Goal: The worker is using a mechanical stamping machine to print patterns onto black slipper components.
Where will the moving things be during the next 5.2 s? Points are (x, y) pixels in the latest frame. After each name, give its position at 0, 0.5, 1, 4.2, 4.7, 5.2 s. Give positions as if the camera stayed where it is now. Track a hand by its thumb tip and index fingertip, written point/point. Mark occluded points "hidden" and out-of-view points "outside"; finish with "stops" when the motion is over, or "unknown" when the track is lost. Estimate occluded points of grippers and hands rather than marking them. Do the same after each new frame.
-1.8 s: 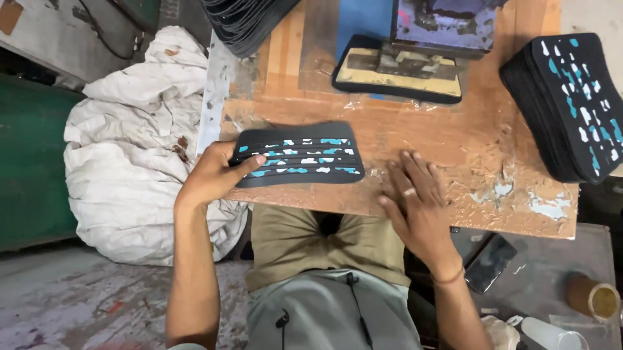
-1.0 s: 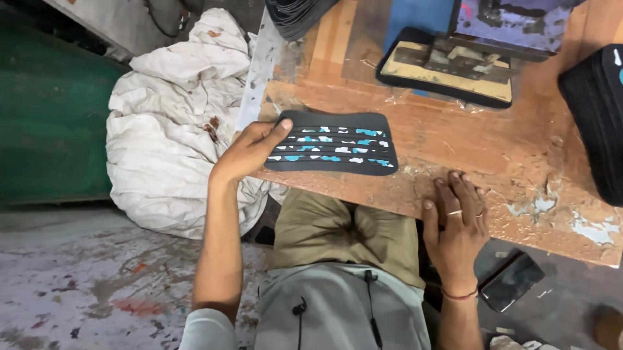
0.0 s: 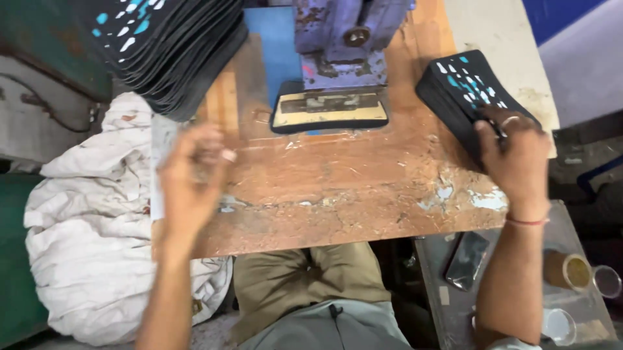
black patterned slipper piece: (329, 119) (329, 119) (269, 165) (77, 53) stops
black patterned slipper piece: (477, 92) (357, 177) (372, 167) (318, 107) (195, 220) (234, 219)
black patterned slipper piece: hidden (488, 109) (488, 109) (375, 156) (347, 159) (324, 129)
left hand: (225, 153)/(219, 130) (276, 141)/(249, 108) (229, 198)/(237, 171) (306, 122)/(294, 97) (183, 238)/(186, 233) (215, 228)/(218, 225)
right hand: (482, 124)/(485, 115) (369, 205)/(377, 189) (339, 228)/(355, 182) (388, 160)/(401, 145) (317, 217)/(328, 170) (281, 179)/(289, 137)

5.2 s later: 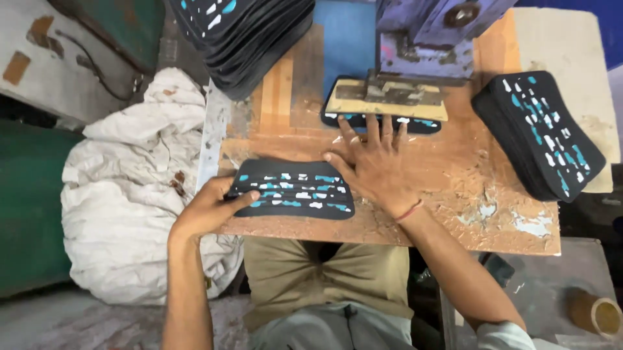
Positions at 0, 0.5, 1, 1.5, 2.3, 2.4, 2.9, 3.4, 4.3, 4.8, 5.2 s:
black patterned slipper piece: (292, 190) (294, 191) (238, 29) outside outside outside outside outside hidden hidden hidden
black patterned slipper piece: (382, 117) (383, 112) (383, 112) (383, 112) (383, 112) (391, 108) (290, 185) (298, 185) outside outside outside
black patterned slipper piece: (547, 131) (547, 131) (547, 131) (540, 105) (405, 170) (411, 170) (411, 121) (386, 111) stops
black patterned slipper piece: hidden hidden hidden hidden (561, 118) (561, 118) (561, 118) (561, 118) (561, 118) (422, 180) (420, 181)
left hand: (257, 199)/(259, 197) (258, 196)/(259, 191) (169, 74)/(158, 48) (239, 113)/(223, 107) (331, 115)/(311, 82) (342, 109)/(333, 74) (248, 195)/(243, 200) (262, 190)/(263, 187) (149, 20)/(143, 9) (291, 152)/(288, 124) (306, 160)/(296, 137)
right hand: (328, 161)/(342, 121) (368, 219)/(377, 182) (487, 145)/(548, 111) (537, 134)/(547, 122) (388, 195)/(400, 180) (383, 194)/(393, 175) (363, 165)/(385, 121) (343, 174)/(355, 131) (517, 136)/(584, 107) (392, 199)/(408, 173) (395, 190)/(408, 174)

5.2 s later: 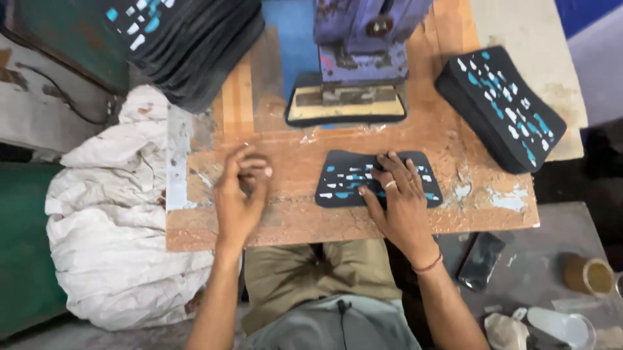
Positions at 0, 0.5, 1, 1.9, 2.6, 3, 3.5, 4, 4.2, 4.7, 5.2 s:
black patterned slipper piece: (346, 115) (346, 104) (258, 195) (263, 194) outside (152, 32) stops
black patterned slipper piece: (378, 180) (377, 177) (368, 118) (343, 118) (343, 118) (343, 118) (343, 118) (346, 120) (257, 174) (255, 200) (257, 199)
black patterned slipper piece: (506, 105) (506, 105) (506, 105) (506, 105) (506, 105) (491, 88) (357, 180) (358, 182) (362, 184) (340, 123) (345, 115)
left hand: (267, 172)/(254, 150) (300, 113)/(290, 84) (220, 213)/(220, 212) (237, 209)/(237, 205) outside (251, 169)/(248, 146) (273, 149)/(250, 115) (300, 133)/(298, 109) (222, 212)/(231, 184) (227, 219)/(227, 220) (231, 216)/(231, 213)
right hand: (363, 189)/(374, 172) (359, 195)/(368, 171) (325, 166)/(344, 120) (343, 220)/(349, 187) (474, 126)/(506, 98) (494, 121)/(503, 111) (371, 202)/(374, 192) (330, 234)/(339, 193) (331, 255)/(338, 207) (299, 174)/(308, 132) (335, 204)/(339, 166)

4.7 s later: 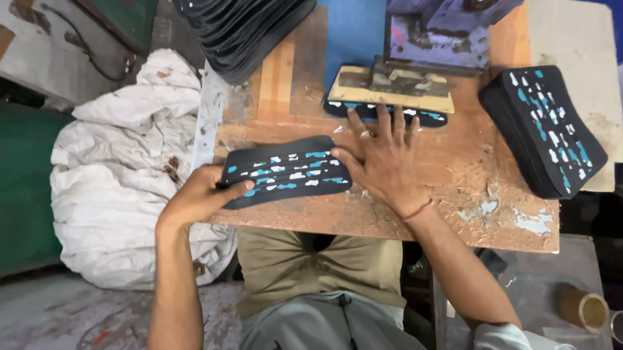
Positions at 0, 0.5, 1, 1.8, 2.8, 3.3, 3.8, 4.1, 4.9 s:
black patterned slipper piece: (286, 173) (291, 172) (291, 136) outside outside outside outside outside hidden
black patterned slipper piece: (386, 109) (393, 100) (393, 100) (393, 100) (379, 108) (297, 169) (297, 168) (298, 166) outside
black patterned slipper piece: (553, 128) (553, 128) (553, 128) (579, 99) (413, 165) (397, 101) stops
left hand: (251, 187)/(249, 188) (256, 184)/(255, 182) (243, 153)/(240, 146) (287, 142)/(285, 112) (330, 122)/(335, 101) (263, 178)/(264, 179) (263, 174)/(263, 170) (262, 170)/(261, 168) (372, 207)/(381, 173)
right hand: (333, 154)/(350, 112) (365, 192)/(377, 154) (387, 198)/(403, 165) (586, 144)/(586, 129) (358, 220)/(382, 175) (342, 146)/(359, 102) (362, 196)/(376, 154) (378, 202)/(393, 167) (491, 171)/(518, 152)

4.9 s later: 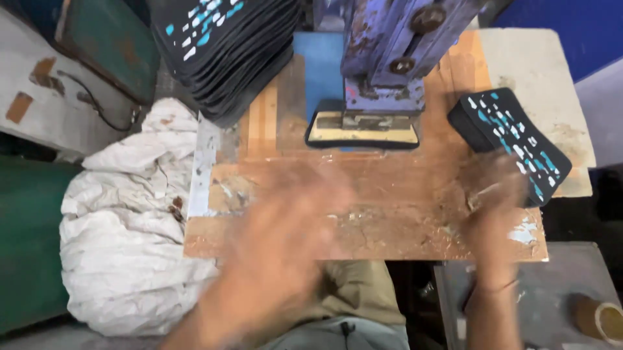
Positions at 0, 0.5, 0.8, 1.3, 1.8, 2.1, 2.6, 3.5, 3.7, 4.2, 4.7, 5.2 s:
black patterned slipper piece: (362, 138) (362, 138) (362, 138) (366, 134) (275, 212) (283, 211) (282, 215) hidden hidden hidden hidden (184, 65)
black patterned slipper piece: (516, 141) (533, 124) (397, 199) (398, 198) (392, 138) (366, 139) (362, 142) (362, 142) (362, 142) (362, 142) (356, 129) (254, 222)
black patterned slipper piece: hidden (516, 143) (516, 143) (516, 143) (516, 143) (516, 143) (516, 143) (516, 143) (516, 143) (516, 143) (467, 170) (419, 199)
left hand: (334, 231)/(336, 202) (385, 297)/(380, 235) (304, 175)/(280, 133) (318, 138)/(311, 114) (239, 223)/(235, 228) (252, 217)/(251, 220) (247, 224)/(247, 221) (132, 176)/(135, 183) (136, 178)/(144, 181) (265, 165)/(259, 149) (316, 128)/(311, 101) (210, 243)/(218, 231)
right hand: (461, 190)/(478, 170) (553, 165)/(553, 169) (392, 224)/(407, 206) (383, 220)/(395, 196) (351, 180)/(371, 136) (322, 185)/(332, 146) (364, 246)/(371, 210) (465, 286)/(498, 305) (467, 285)/(502, 302) (541, 278)/(556, 289) unknown

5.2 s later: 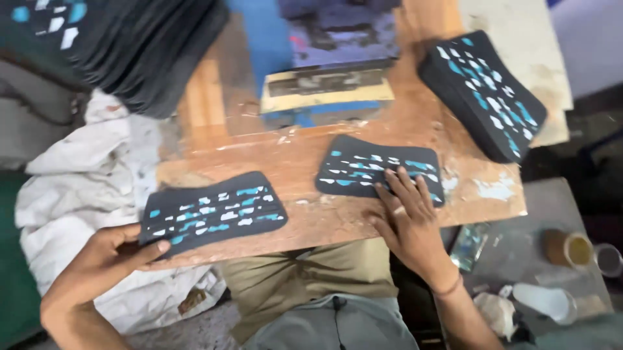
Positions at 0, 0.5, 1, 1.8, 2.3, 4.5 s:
black patterned slipper piece: (212, 214) (238, 199) (241, 201) (243, 199) (241, 198) outside
black patterned slipper piece: (380, 172) (341, 109) (312, 117) (312, 113) (314, 108) (314, 108)
left hand: (163, 244)/(172, 229) (202, 212)/(204, 211) (205, 212)/(206, 208) (207, 208)/(208, 207) (207, 207)/(208, 205) (144, 15)/outside
right hand: (376, 215)/(378, 186) (292, 155)/(307, 111) (270, 166)/(277, 120) (285, 177)/(288, 136) (286, 199)/(290, 152) (455, 111)/(482, 82)

